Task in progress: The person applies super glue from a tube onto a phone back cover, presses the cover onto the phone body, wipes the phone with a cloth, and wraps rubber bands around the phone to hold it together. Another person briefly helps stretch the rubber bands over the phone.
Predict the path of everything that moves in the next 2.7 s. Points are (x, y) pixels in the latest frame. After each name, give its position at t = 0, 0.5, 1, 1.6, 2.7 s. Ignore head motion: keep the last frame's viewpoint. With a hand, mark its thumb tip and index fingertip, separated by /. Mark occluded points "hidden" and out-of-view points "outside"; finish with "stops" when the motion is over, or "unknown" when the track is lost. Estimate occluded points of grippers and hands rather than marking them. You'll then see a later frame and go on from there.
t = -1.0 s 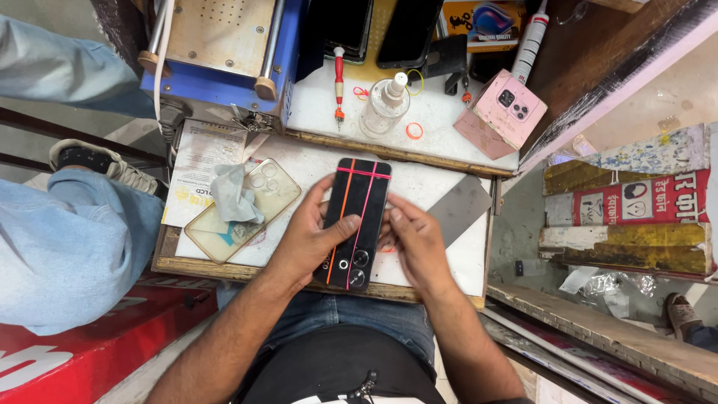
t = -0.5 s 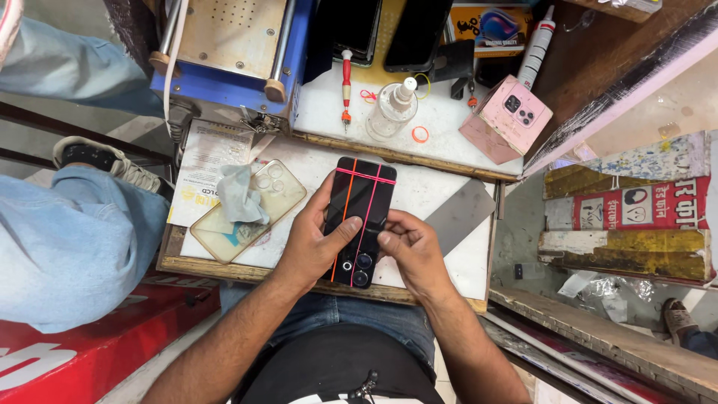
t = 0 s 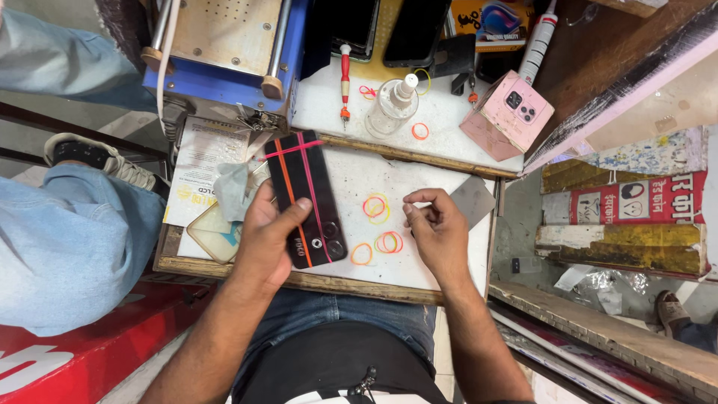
black phone wrapped with rubber bands: (305, 199) (334, 223) (361, 275) (336, 210) hidden
yellow rubber band: (378, 210) (378, 208) (368, 206) (354, 204) (378, 231)
left hand: (308, 207)/(297, 170) (333, 235)/(334, 201) (354, 273)/(379, 245) (335, 225)/(332, 199) (367, 244)/(370, 223)
right hand: (406, 205)/(409, 201) (379, 222)/(381, 217) (376, 256)/(373, 252) (498, 188)/(467, 178) (389, 262)/(385, 243)

